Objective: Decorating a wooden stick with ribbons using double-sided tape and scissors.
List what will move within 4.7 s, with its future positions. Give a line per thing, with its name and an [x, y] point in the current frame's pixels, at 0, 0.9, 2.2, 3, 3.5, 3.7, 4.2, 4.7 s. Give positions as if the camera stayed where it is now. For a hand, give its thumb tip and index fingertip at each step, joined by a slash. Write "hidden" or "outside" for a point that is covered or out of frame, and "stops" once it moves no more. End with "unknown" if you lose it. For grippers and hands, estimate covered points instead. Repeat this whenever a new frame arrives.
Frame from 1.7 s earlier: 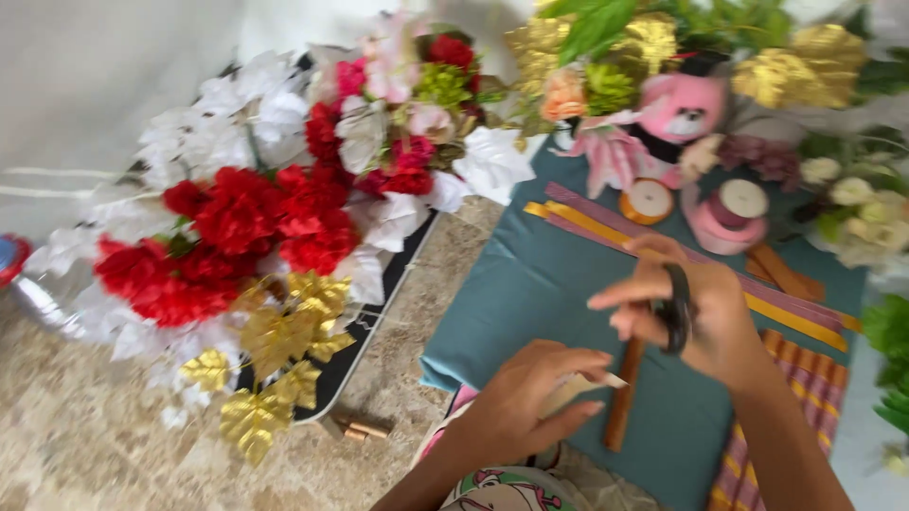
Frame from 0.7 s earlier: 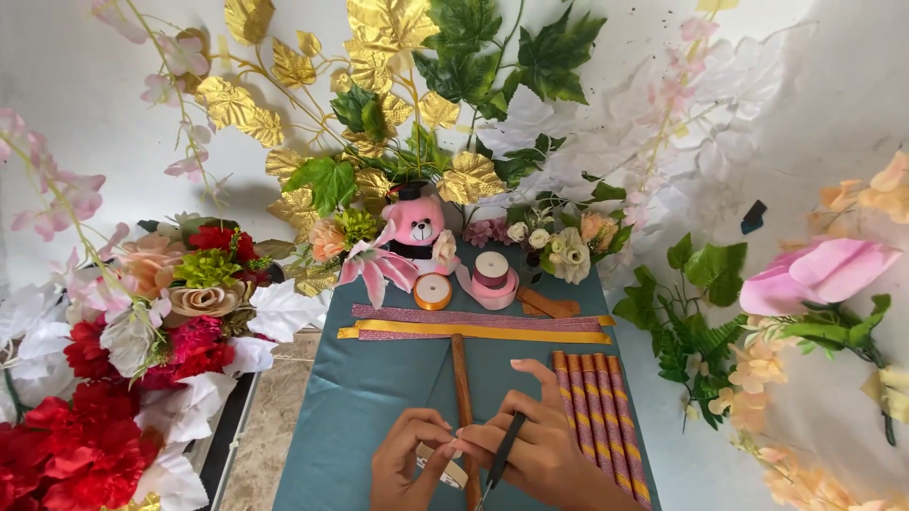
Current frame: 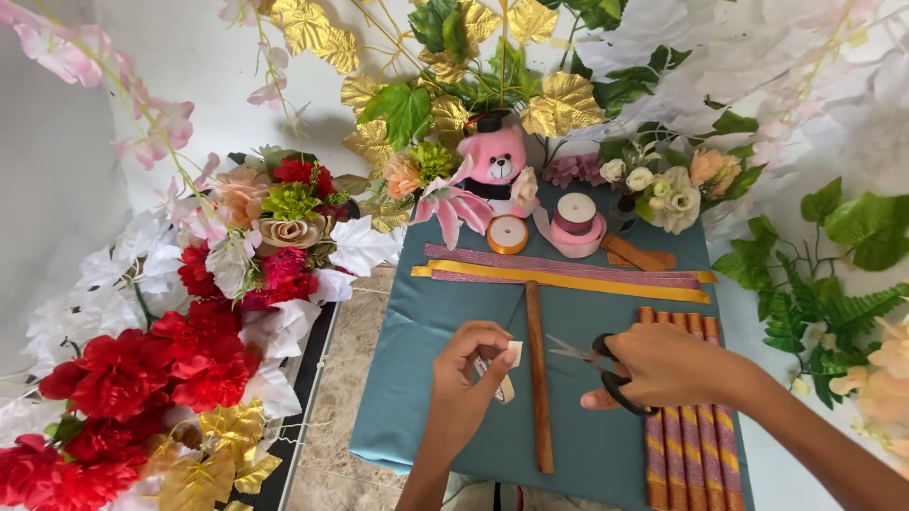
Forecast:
black-handled scissors: [602, 363] [589, 370] [576, 378] [522, 390] [398, 313] [338, 323] [332, 329] [336, 334]
roll of double-sided tape: [496, 378] [517, 399] [487, 376] [454, 388] [384, 411] [385, 453] [356, 447] [394, 446]
left hand: [514, 358]/[510, 351] [533, 370]/[528, 364] [515, 375]/[495, 351] [471, 377]/[454, 353] [416, 418]/[406, 401] [404, 440]/[397, 429] [392, 450]/[389, 440] [413, 454]/[410, 444]
right hand: [582, 403]/[646, 382] [575, 409]/[646, 394] [567, 410]/[629, 384] [497, 374]/[498, 367] [368, 324]/[367, 322] [327, 340]/[335, 340] [325, 350]/[334, 347] [332, 349]/[344, 353]

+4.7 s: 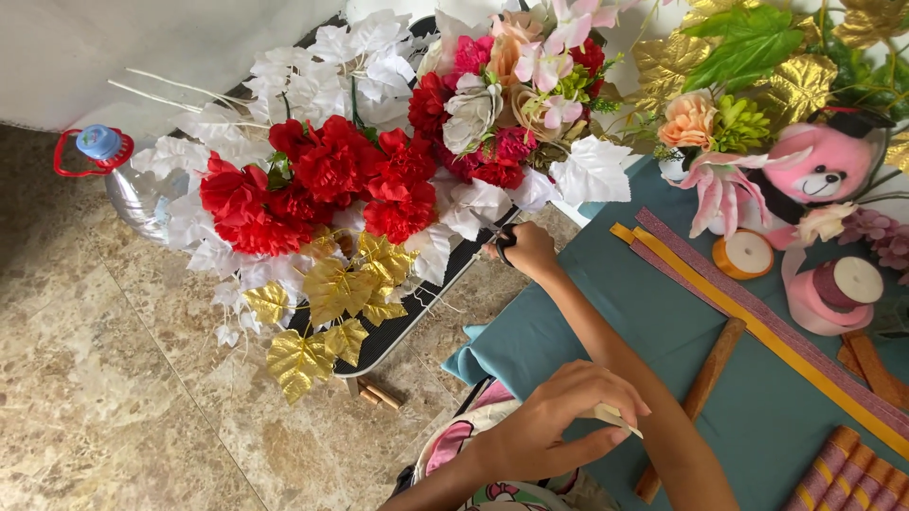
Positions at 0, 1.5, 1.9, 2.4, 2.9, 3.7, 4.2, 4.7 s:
black-handled scissors: [501, 237] [802, 484] [803, 489] [810, 495] [812, 483] [756, 495] [845, 450] [840, 336]
roll of double-sided tape: [604, 414] [723, 454] [732, 460] [741, 452] [749, 441] [739, 447] [727, 424] [710, 371]
left hand: [621, 437]/[629, 428] [750, 456]/[767, 399] [764, 467]/[783, 425] [772, 470]/[790, 428] [782, 444]/[782, 435] [757, 407]/[752, 406] [766, 392]/[775, 392] [728, 392]/[758, 340]
right hand: [490, 247]/[498, 258] outside outside outside [784, 504]/outside outside [798, 408]/[819, 392] [782, 326]/[785, 313]

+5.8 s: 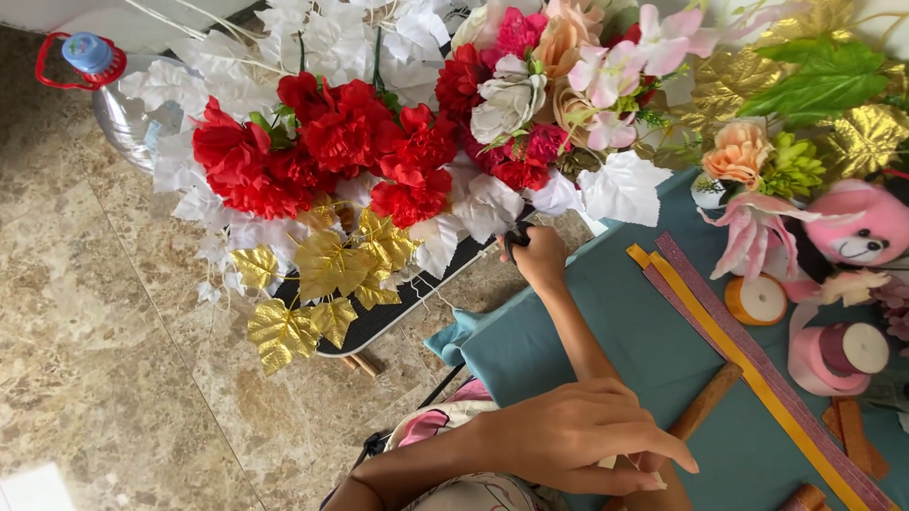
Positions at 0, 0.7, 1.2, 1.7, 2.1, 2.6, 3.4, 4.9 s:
black-handled scissors: [514, 237] outside outside outside outside outside outside outside
roll of double-sided tape: [618, 461] [663, 467] [675, 485] [669, 500] [715, 503] [751, 507] outside [707, 499]
left hand: [655, 483]/[687, 459] [671, 458]/[700, 423] [671, 471]/[708, 435] [679, 497]/[708, 451] outside outside/[770, 503] outside outside/[742, 483]
right hand: [500, 236]/[506, 248] [743, 493]/[786, 451] [734, 502]/[748, 510] outside outside outside outside outside

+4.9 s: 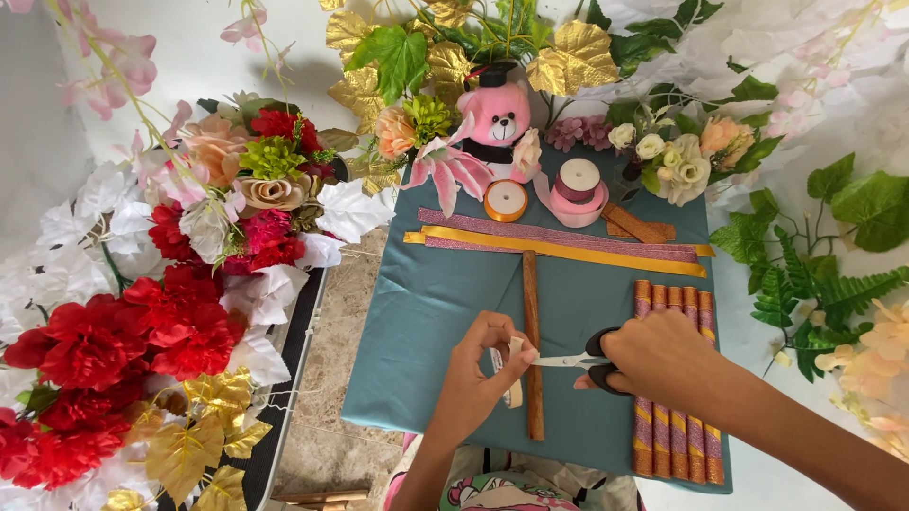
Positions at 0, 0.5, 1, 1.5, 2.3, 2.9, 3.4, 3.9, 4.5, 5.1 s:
black-handled scissors: [589, 361] [575, 361] [500, 363] [434, 281] [319, 286] [335, 297] [537, 328] [579, 354] [587, 357] [590, 358]
roll of double-sided tape: [506, 373] [464, 354] [442, 372] [376, 352] [382, 398] [410, 401] [455, 355] [497, 385] [510, 389] [505, 382]
left hand: [533, 357]/[516, 342] [491, 345]/[478, 336] [462, 355]/[452, 340] [392, 363]/[384, 353] [409, 406]/[404, 405] [417, 410]/[416, 392] [461, 360]/[458, 312] [518, 358]/[518, 329] [529, 365]/[531, 344] [535, 369]/[534, 345]
right hand: [579, 389]/[638, 370] [544, 358]/[536, 335] [481, 349]/[484, 341] [417, 285]/[411, 296] [313, 302]/[325, 304] [320, 312]/[348, 301] [521, 369]/[574, 337] [570, 394]/[619, 374] [576, 395]/[641, 377] [578, 397]/[645, 381]

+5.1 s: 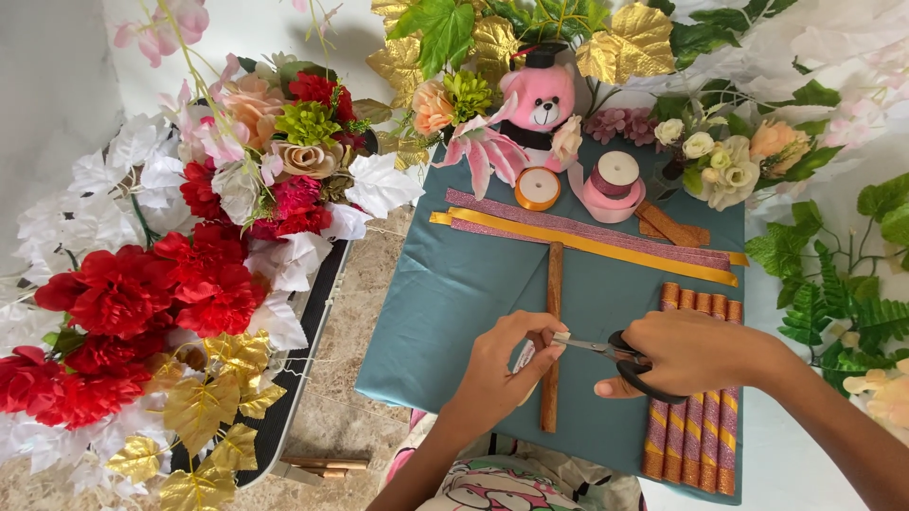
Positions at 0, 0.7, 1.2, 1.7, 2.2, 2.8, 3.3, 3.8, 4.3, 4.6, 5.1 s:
black-handled scissors: [614, 352] [618, 342] [606, 351] [632, 315] [599, 351] [595, 347] [526, 346] [336, 247] [345, 249] [346, 252] [508, 304]
roll of double-sided tape: [528, 366] [530, 368] [536, 375] [526, 371] [520, 356] [490, 342] [457, 360] [424, 385] [387, 371] [412, 393] [459, 366]
left hand: [560, 356]/[563, 333] [551, 349]/[549, 315] [557, 352]/[552, 317] [538, 343]/[537, 312] [544, 348]/[542, 350] [499, 332]/[510, 330] [469, 332]/[458, 284] [430, 392]/[429, 359] [416, 389]/[420, 365] [432, 396]/[438, 368] [481, 364]/[462, 313]
right hand: [597, 390]/[669, 381] [603, 379]/[671, 371] [592, 386]/[665, 373] [614, 341]/[679, 336] [595, 373]/[655, 358] [561, 362]/[560, 331] [500, 340]/[512, 329] [331, 265]/[346, 268] [341, 265]/[354, 269] [340, 267]/[368, 265] [528, 319]/[479, 304]

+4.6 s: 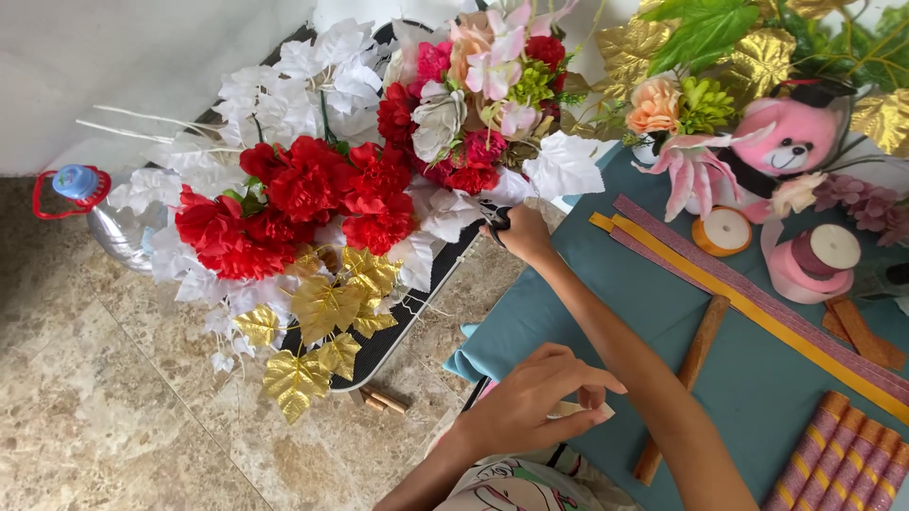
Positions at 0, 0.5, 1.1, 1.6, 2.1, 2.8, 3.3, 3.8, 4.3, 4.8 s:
black-handled scissors: [493, 219] [705, 353] [825, 489] [839, 495] [829, 480] outside [820, 465] [819, 460] [819, 455] [821, 449]
roll of double-sided tape: [579, 400] [632, 394] [714, 433] [704, 411] [688, 413] [718, 427] [678, 395] [741, 397] [757, 423] [751, 440]
left hand: [602, 414]/[619, 389] [654, 402]/[657, 343] [720, 422]/[718, 376] [713, 413]/[711, 405] [703, 410]/[696, 401] [734, 423]/[717, 416] [685, 387]/[684, 383] [743, 400]/[745, 394] [775, 419]/[772, 409] [780, 424]/[777, 414]
right hand: [482, 231]/[507, 239] [717, 377]/[673, 341] [801, 442]/[816, 449] [797, 446]/[812, 447] [790, 440]/[805, 444] [908, 429]/outside [789, 484]/[797, 477] [798, 498]/outside [797, 500]/outside [814, 481]/[878, 507]

